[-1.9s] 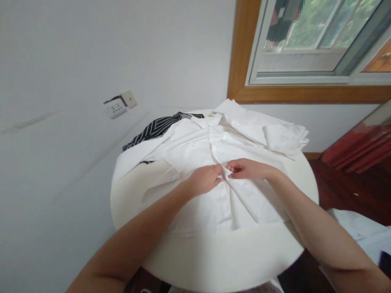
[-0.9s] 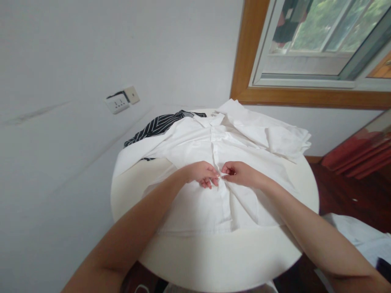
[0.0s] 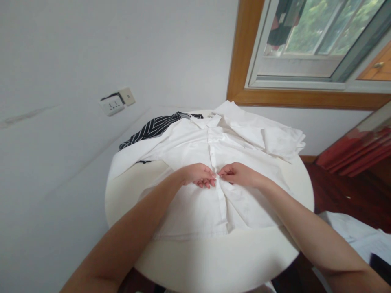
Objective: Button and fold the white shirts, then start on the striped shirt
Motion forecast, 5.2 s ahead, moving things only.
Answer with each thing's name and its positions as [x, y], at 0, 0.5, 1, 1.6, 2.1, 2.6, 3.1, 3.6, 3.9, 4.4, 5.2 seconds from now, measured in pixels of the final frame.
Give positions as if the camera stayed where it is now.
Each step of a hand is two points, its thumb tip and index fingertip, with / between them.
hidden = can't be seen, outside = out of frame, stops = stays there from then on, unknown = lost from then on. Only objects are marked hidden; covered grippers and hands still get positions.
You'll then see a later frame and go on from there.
right hand: [221, 180]/[218, 182] [216, 181]/[218, 180] [217, 179]/[219, 180] [214, 178]/[219, 180] [213, 175]/[221, 181] [213, 175]/[220, 180] [212, 179]/[220, 181] [213, 180]/[219, 181] [219, 184]/[219, 181] [220, 182]/[219, 181] [218, 177]/[218, 182]

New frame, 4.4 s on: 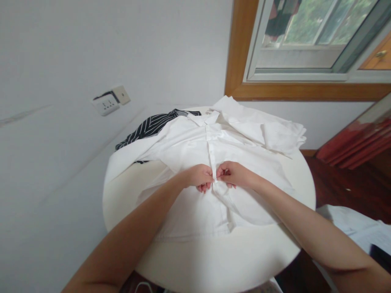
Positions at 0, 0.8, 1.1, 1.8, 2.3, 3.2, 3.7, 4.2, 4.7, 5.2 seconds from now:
white button-up shirt: [213, 163] [212, 162] [212, 163] [212, 164] [214, 175] [215, 199] [215, 200] [215, 201] [215, 201] [218, 205]
left hand: [214, 183]/[211, 184] [214, 183]/[210, 183] [211, 184]/[209, 184] [215, 184]/[209, 185] [205, 160]/[207, 151] [163, 185]/[173, 177] [203, 163]/[206, 155] [205, 181]/[200, 160] [194, 161]/[194, 151] [187, 172]/[187, 160]
right hand: [220, 180]/[219, 180] [217, 176]/[218, 180] [215, 176]/[219, 181] [214, 176]/[220, 183] [224, 163]/[223, 151] [239, 205]/[235, 181] [227, 162]/[223, 156] [215, 171]/[217, 156] [218, 153]/[220, 144] [232, 156]/[235, 146]

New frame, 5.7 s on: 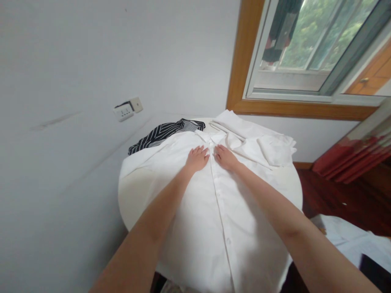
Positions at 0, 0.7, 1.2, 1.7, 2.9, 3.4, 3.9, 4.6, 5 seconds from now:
white button-up shirt: [218, 203] [215, 195] [216, 197] [217, 197] [216, 220] [214, 208] stops
left hand: [208, 155]/[208, 148] [205, 148]/[207, 143] [207, 147]/[208, 142] [208, 147]/[208, 141] [211, 176]/[212, 166] [207, 163]/[209, 155] stops
right hand: [216, 154]/[216, 147] [213, 149]/[212, 143] [211, 146]/[209, 143] [211, 147]/[210, 142] [214, 173]/[215, 164] [217, 157]/[220, 151] [231, 152]/[235, 147] [214, 165]/[214, 156] [239, 162]/[239, 156]

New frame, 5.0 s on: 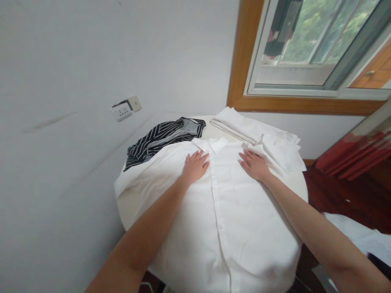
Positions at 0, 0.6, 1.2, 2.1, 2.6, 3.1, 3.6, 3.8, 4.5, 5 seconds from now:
left hand: [208, 162]/[208, 155] [209, 164]/[208, 156] [184, 175]/[184, 164] [196, 154]/[195, 147] [174, 152]/[176, 146] [137, 174]/[132, 170] [149, 154]/[147, 155] [172, 156]/[170, 155] [198, 168]/[195, 165] [181, 169]/[177, 173]
right hand: [241, 161]/[240, 154] [219, 175]/[217, 166] [227, 171]/[227, 162] [227, 170]/[228, 161] stops

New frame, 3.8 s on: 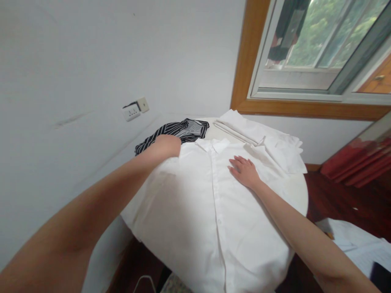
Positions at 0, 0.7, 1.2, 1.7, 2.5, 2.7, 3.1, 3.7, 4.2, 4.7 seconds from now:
left hand: [176, 154]/[175, 153] [200, 166]/[198, 164] [184, 166]/[181, 170] [226, 166]/[225, 171] [195, 155]/[197, 156] [188, 157]/[189, 153] [180, 160]/[181, 155] [184, 151]/[188, 148] [175, 140]/[174, 140] [169, 144]/[170, 140]
right hand: [230, 167]/[230, 161] [230, 167]/[230, 161] [230, 168]/[229, 161] [233, 165]/[231, 173] [232, 163]/[230, 167] [229, 166]/[225, 165] [232, 168]/[224, 165] [245, 171]/[248, 172] [244, 171]/[248, 173] [249, 175]/[247, 173]

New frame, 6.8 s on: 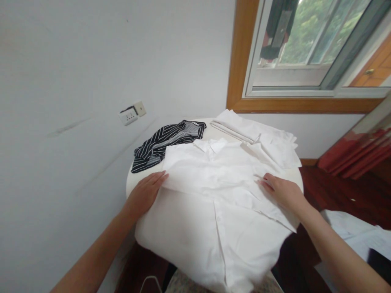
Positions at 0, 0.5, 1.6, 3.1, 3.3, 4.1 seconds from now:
left hand: [158, 187]/[168, 177] [158, 186]/[166, 174] [198, 176]/[202, 165] [187, 173]/[188, 162] stops
right hand: [261, 183]/[265, 183] [265, 186]/[269, 185] [215, 192]/[211, 177] [260, 206]/[259, 188] unknown

